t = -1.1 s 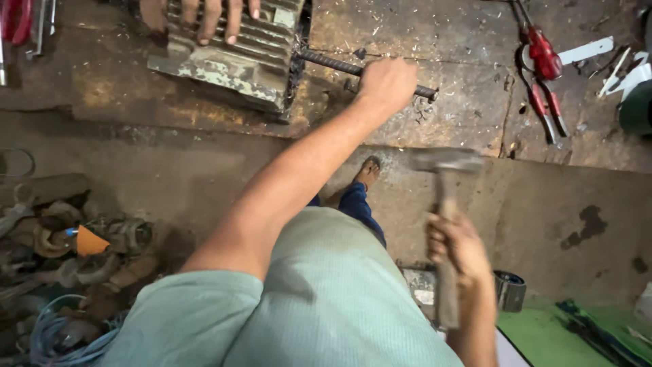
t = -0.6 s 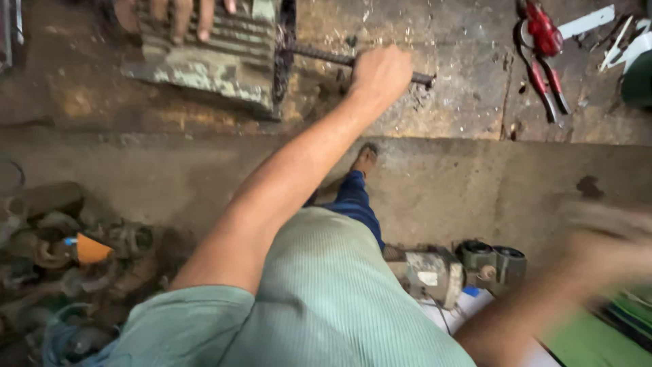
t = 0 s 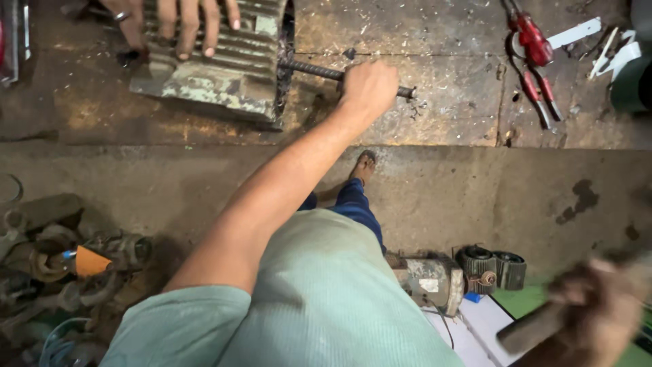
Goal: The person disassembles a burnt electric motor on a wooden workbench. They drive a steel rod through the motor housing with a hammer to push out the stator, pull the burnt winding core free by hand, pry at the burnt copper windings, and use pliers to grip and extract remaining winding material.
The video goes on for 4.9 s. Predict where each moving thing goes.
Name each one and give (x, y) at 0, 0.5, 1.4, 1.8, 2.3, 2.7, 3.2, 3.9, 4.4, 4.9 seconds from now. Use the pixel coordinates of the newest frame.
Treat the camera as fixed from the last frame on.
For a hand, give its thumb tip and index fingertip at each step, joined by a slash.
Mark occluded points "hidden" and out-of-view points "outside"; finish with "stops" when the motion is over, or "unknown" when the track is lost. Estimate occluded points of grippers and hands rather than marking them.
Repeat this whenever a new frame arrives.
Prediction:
hammer with wooden handle: (591, 296) (382, 179) (454, 119) (455, 112) stops
ribbed steel rod: (324, 72) (316, 67) (311, 71) (333, 71) (350, 79) (392, 88) (448, 102) (440, 34) (440, 33) (443, 18)
finned motor housing with burnt windings: (216, 61) (216, 61) (216, 61) (216, 61) (216, 61) (216, 61) (220, 44) (304, 43) (341, 71) (346, 68)
left hand: (383, 81)/(382, 84) (374, 74)/(373, 78) (297, 187)/(290, 179) (270, 173)/(264, 166) (239, 148)/(231, 144) (150, 97)/(137, 87) (204, 13)/(174, 2) (383, 44)/(344, 9) (420, 94)/(392, 49) (323, 138)/(303, 118)
right hand: (588, 256)/(584, 267) (388, 204)/(384, 181) (444, 137)/(466, 129) (377, 96)/(386, 65) (352, 87)/(364, 75) (469, 129)/(498, 124) (512, 178)/(532, 186) (493, 115)/(516, 124) (492, 110)/(509, 113) (492, 81)/(506, 81)

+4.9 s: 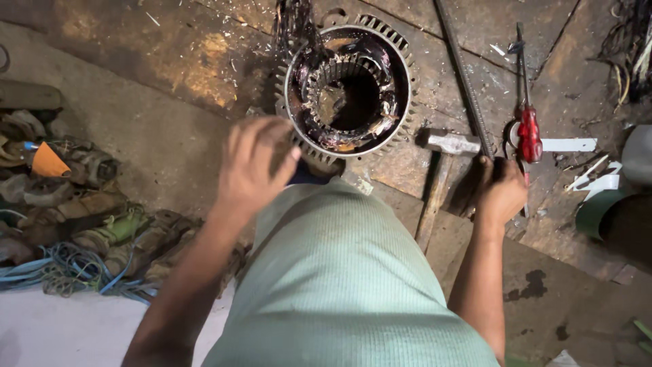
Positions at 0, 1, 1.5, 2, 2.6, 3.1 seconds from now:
ribbed steel rod: (464, 82) (420, 61) stops
finned motor housing with burnt windings: (346, 94) (354, 104) (329, 79) (327, 69) (319, 65) (319, 65)
left hand: (299, 150)/(287, 123) (385, 46)/(393, 46) (286, 44)/(296, 28) (261, 129)/(247, 108) (238, 17)/outside outside
right hand: (487, 157)/(500, 163) (383, 194)/(408, 168) (434, 92)/(423, 84) outside (471, 145)/(461, 135) (370, 209)/(373, 202)

